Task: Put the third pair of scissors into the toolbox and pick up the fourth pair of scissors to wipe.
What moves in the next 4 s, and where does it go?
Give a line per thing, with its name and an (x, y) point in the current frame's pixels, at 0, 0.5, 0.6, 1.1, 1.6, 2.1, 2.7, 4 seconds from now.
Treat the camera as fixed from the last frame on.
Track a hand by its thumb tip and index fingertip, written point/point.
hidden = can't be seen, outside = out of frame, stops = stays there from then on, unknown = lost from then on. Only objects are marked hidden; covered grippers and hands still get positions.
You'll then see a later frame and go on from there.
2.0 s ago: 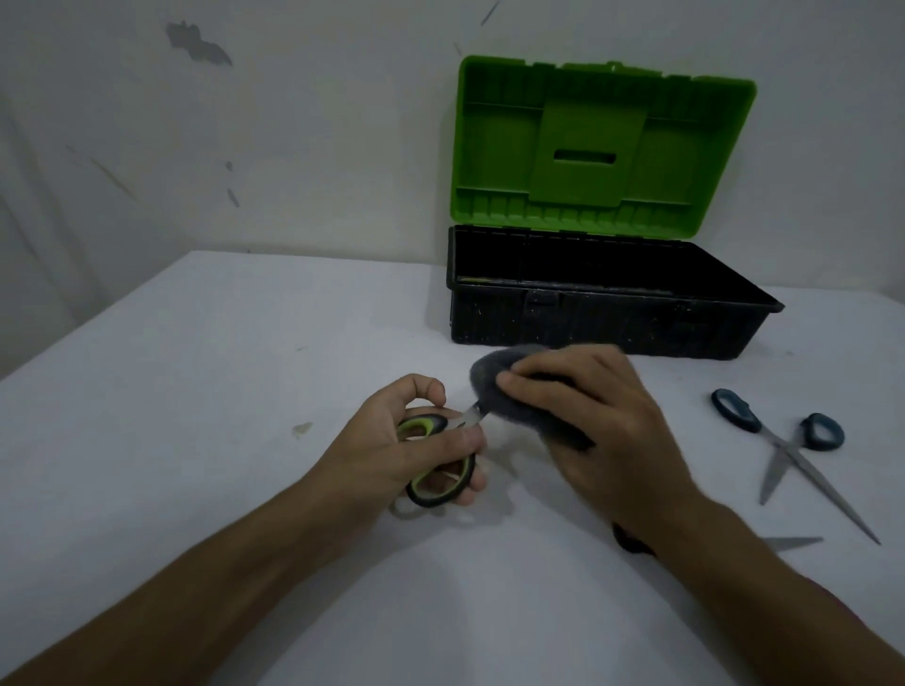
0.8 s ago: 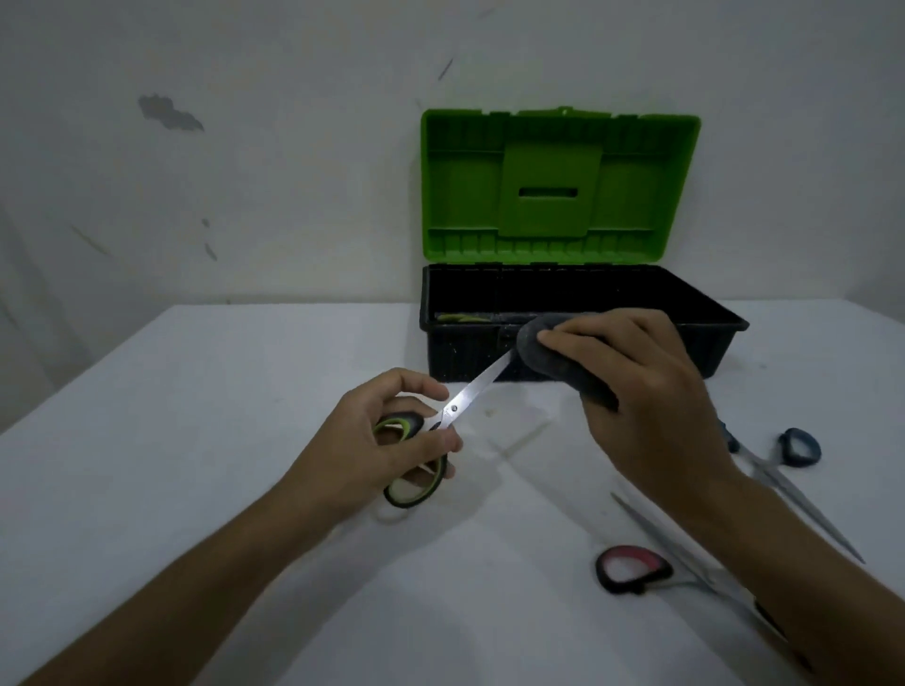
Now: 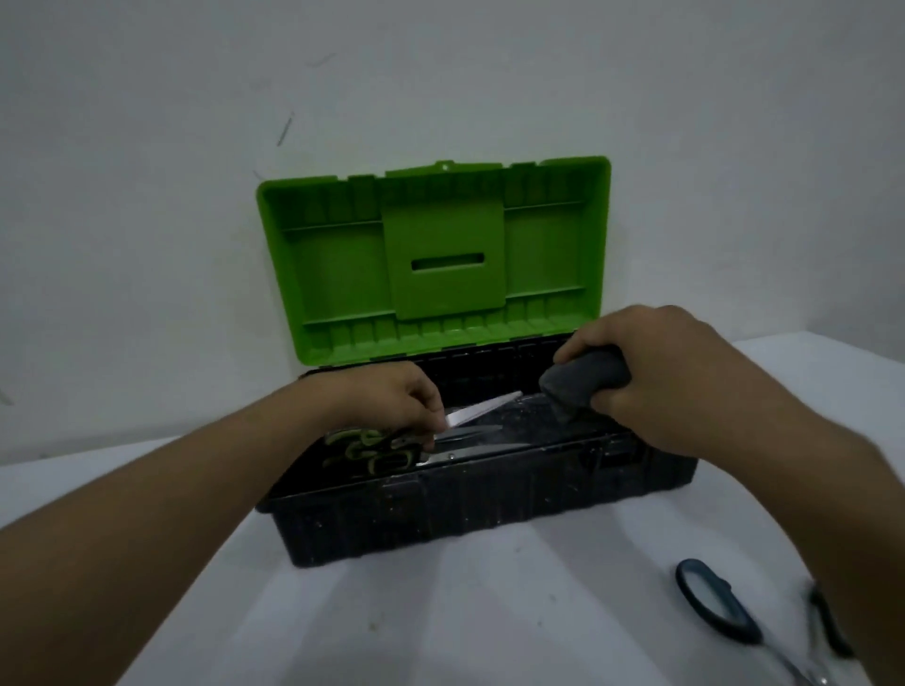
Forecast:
green-and-black handled scissors: (436, 423) (446, 444) (446, 444) hidden hidden hidden hidden hidden
dark gray wiping cloth: (583, 379) (602, 361) (621, 360) outside outside (500, 655) (490, 658) outside
left hand: (446, 424)/(440, 438) (479, 390)/(459, 410) (498, 394)/(471, 425) outside outside outside outside outside
right hand: (596, 393)/(546, 357) (611, 384)/(564, 343) (627, 384)/(580, 331) outside outside outside/(473, 567) outside/(473, 560) outside

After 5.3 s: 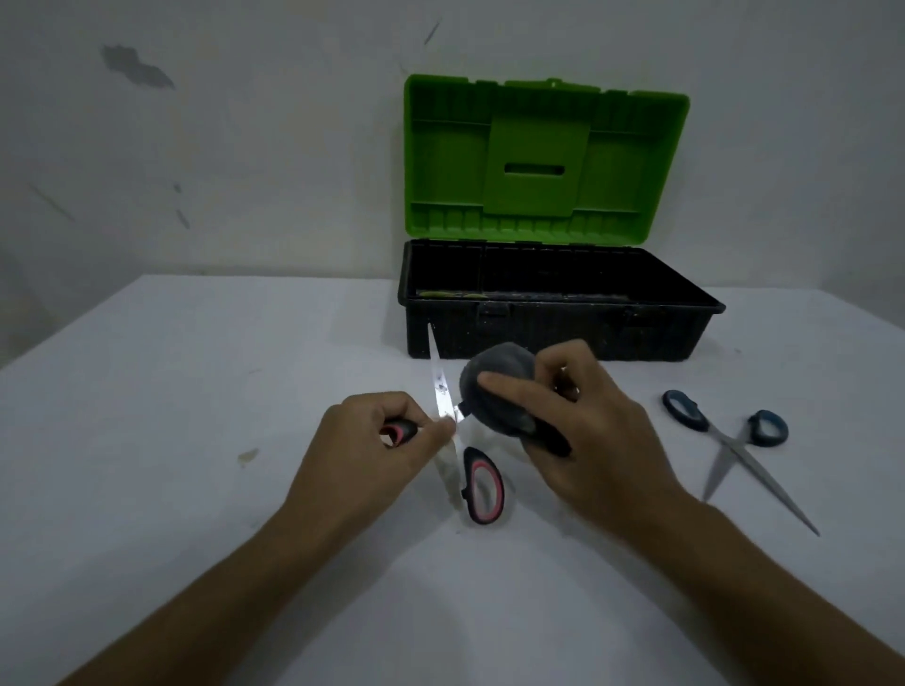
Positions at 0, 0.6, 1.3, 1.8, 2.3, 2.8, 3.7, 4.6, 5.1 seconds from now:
red-and-black handled scissors: (454, 416) (431, 419) (477, 467) (480, 470) (431, 416) (422, 358) (454, 401) (438, 389) (447, 402)
dark gray wiping cloth: (509, 392) (479, 405) (550, 331) (566, 329) (557, 352) (595, 331) (500, 387) (566, 351) (506, 383)
left hand: (453, 417)/(433, 446) (463, 427)/(390, 379) (497, 476)/(428, 407) (500, 484)/(439, 421) (449, 421)/(405, 400) (400, 362)/(409, 369) (450, 427)/(451, 408) (414, 408)/(434, 406) (415, 412)/(444, 417)
right hand: (524, 434)/(497, 368) (501, 424)/(455, 395) (557, 364)/(528, 321) (577, 360)/(544, 315) (572, 389)/(536, 338) (600, 365)/(590, 298) (519, 419)/(500, 364) (574, 385)/(563, 333) (516, 428)/(495, 367)

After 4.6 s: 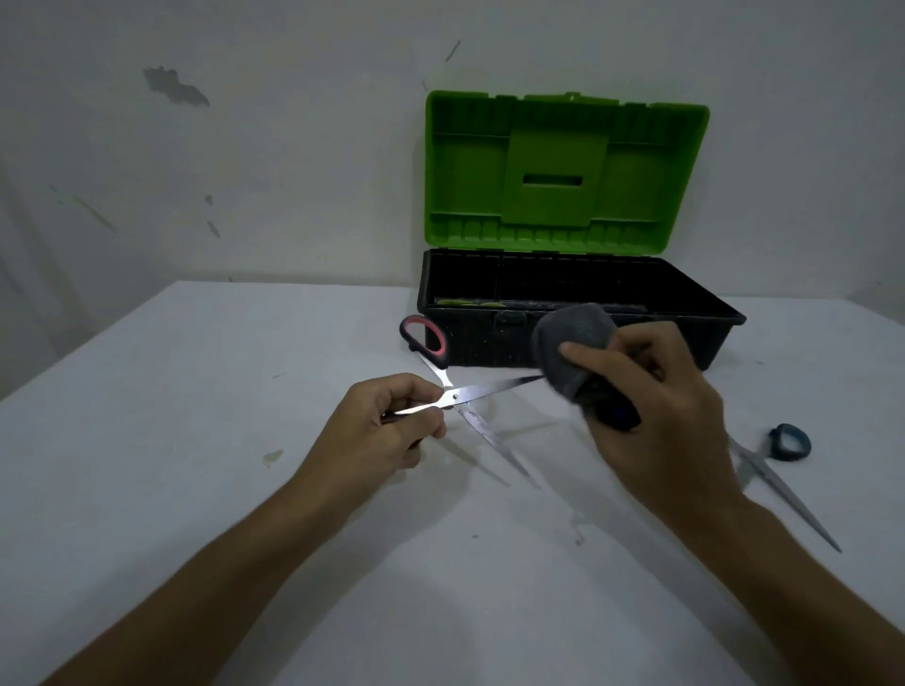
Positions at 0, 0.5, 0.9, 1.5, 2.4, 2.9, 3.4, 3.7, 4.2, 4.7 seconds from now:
red-and-black handled scissors: (455, 396) (464, 409) (425, 355) (419, 363) (357, 360) (229, 341) (313, 277) (418, 271) (483, 218) (599, 250)
dark gray wiping cloth: (583, 361) (522, 391) (534, 447) (528, 426) (452, 332) (412, 372) (346, 440) stops
left hand: (432, 414)/(452, 412) (433, 418)/(461, 423) (393, 374)/(418, 374) (393, 378)/(416, 378) (330, 373)/(352, 368) (222, 363)/(229, 345) (283, 315)/(297, 307) (381, 249)/(414, 296) (460, 217)/(476, 247) (546, 224)/(535, 246)
right hand: (589, 394)/(579, 344) (532, 436)/(512, 375) (551, 475)/(510, 438) (543, 463)/(506, 419) (462, 375)/(426, 319) (392, 387)/(388, 339) (372, 344)/(392, 265) (437, 295)/(426, 301) (501, 245)/(488, 286) (628, 237)/(634, 257)

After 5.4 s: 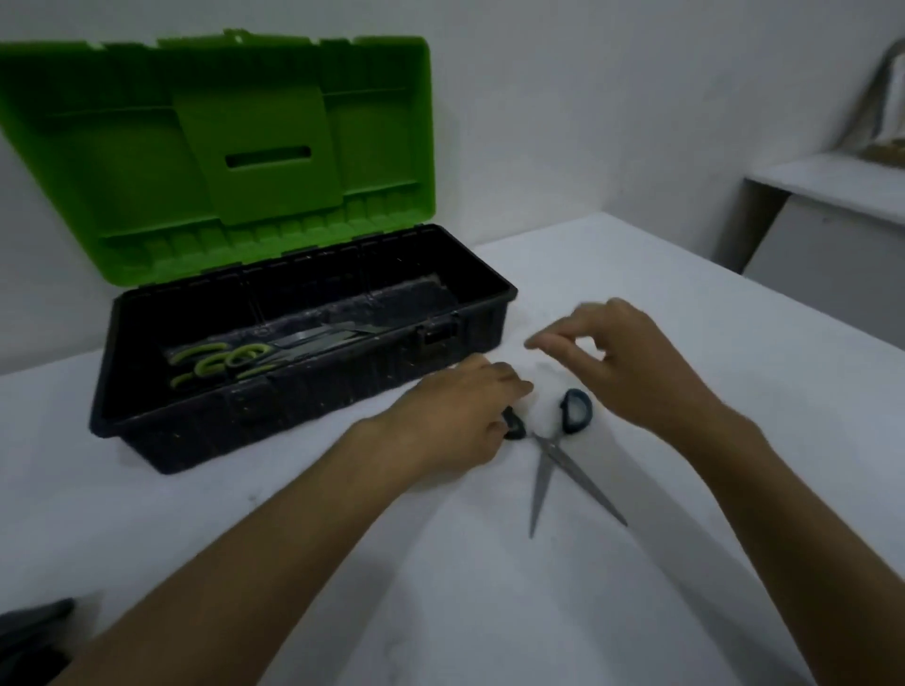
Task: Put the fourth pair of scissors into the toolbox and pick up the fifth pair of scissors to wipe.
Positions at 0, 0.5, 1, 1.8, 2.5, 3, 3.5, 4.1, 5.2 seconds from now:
blue-and-black handled scissors: (547, 447) (493, 423) outside outside outside outside outside outside outside
dark gray wiping cloth: (28, 644) (28, 644) (28, 644) (130, 481) (146, 333) (136, 332) (161, 318) (74, 364) (176, 267)
left hand: (503, 412)/(528, 383) (474, 433)/(484, 427) outside outside outside outside outside outside outside
right hand: (541, 334)/(526, 342) (589, 445)/(564, 437) outside/(127, 581) (12, 545)/(16, 447) (147, 386)/(17, 321) (149, 396)/outside (174, 375)/(37, 316) (96, 429)/outside (190, 345)/(49, 250)

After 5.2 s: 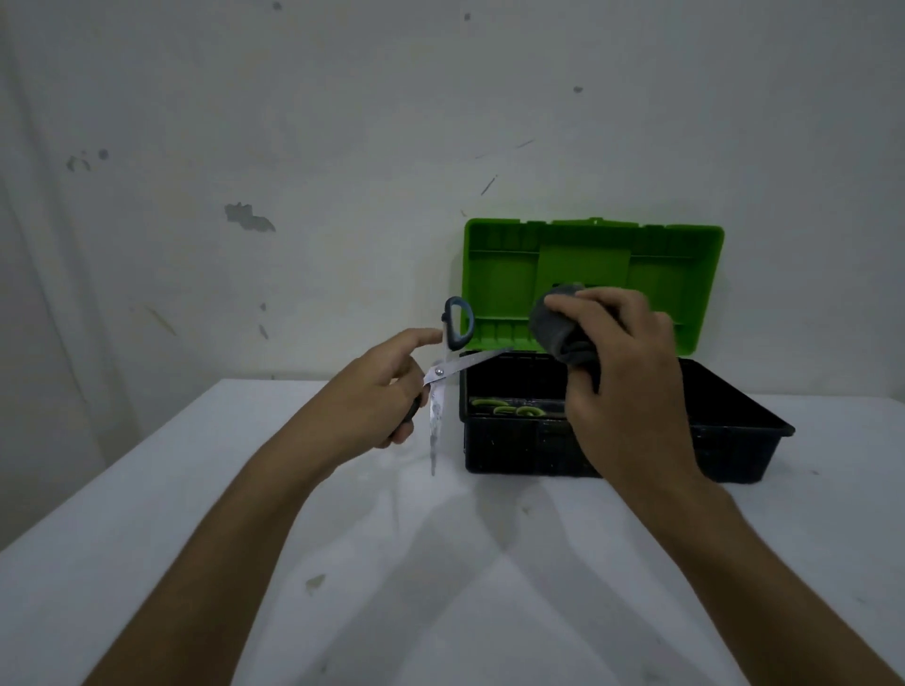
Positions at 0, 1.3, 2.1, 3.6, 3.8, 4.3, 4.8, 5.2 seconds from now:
blue-and-black handled scissors: (438, 372) (447, 377) (444, 376) (442, 376) (443, 377) (477, 395) (444, 384) (415, 355)
dark gray wiping cloth: (567, 328) (492, 410) (480, 391) (539, 448) (526, 418) (516, 426) (511, 430) (546, 426)
left hand: (414, 365)/(450, 336) (420, 384)/(441, 384) (424, 375)/(442, 379) (417, 383)/(436, 381) (417, 382)/(436, 381) (457, 395)/(469, 399) (419, 390)/(438, 391) (393, 366)/(412, 362)
right hand: (584, 366)/(560, 299) (530, 427)/(459, 382) (519, 416)/(462, 360) (554, 449)/(500, 419) (542, 426)/(498, 384) (541, 432)/(482, 392) (539, 436)/(479, 395) (566, 430)/(508, 400)

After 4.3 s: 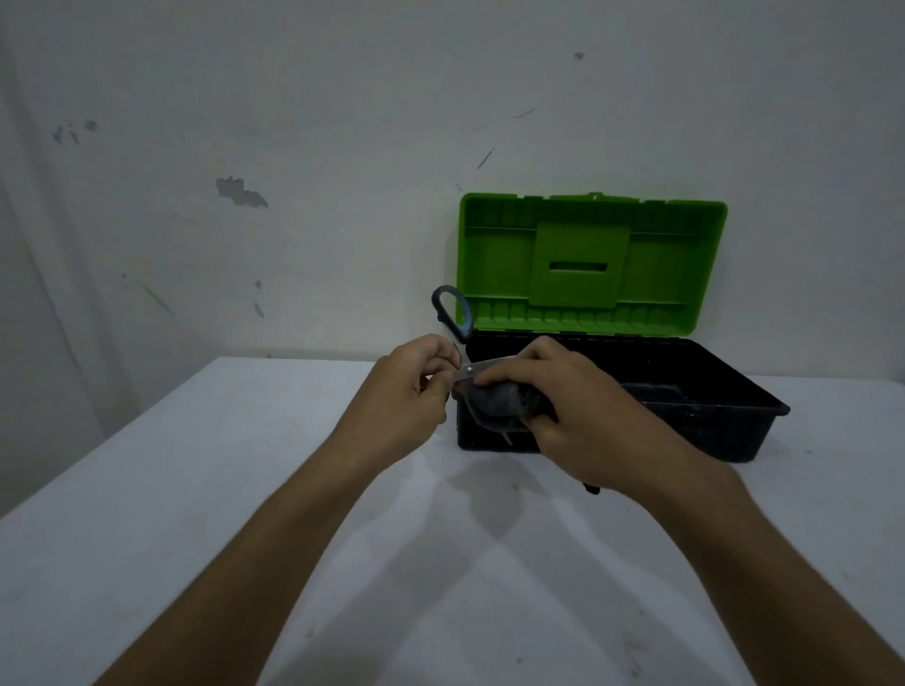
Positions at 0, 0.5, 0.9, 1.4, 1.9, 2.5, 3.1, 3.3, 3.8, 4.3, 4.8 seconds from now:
blue-and-black handled scissors: (467, 371) (433, 359) (404, 330) (451, 351) (452, 347) (484, 375) (493, 373) (489, 370) (486, 368) (492, 378) (483, 368)
dark gray wiping cloth: (505, 402) (500, 405) (535, 402) (522, 344) (593, 295) (537, 335) (531, 323) (538, 340) (534, 351) (538, 374) (533, 372)
left hand: (447, 370)/(458, 375) (409, 366)/(428, 367) (382, 341)/(401, 337) (428, 349)/(442, 355) (429, 347)/(455, 345) (466, 367)/(468, 363) (469, 370)/(486, 374) (467, 364)/(484, 370) (464, 358)/(480, 365) (472, 365)/(489, 369) (460, 358)/(477, 361)
right hand: (530, 408)/(471, 367) (528, 412)/(468, 370) (555, 406)/(497, 375) (552, 370)/(507, 313) (607, 320)/(579, 254) (552, 359)/(514, 302) (548, 355)/(516, 294) (567, 368)/(525, 316) (560, 381)/(514, 335) (564, 395)/(503, 361) (568, 390)/(503, 357)

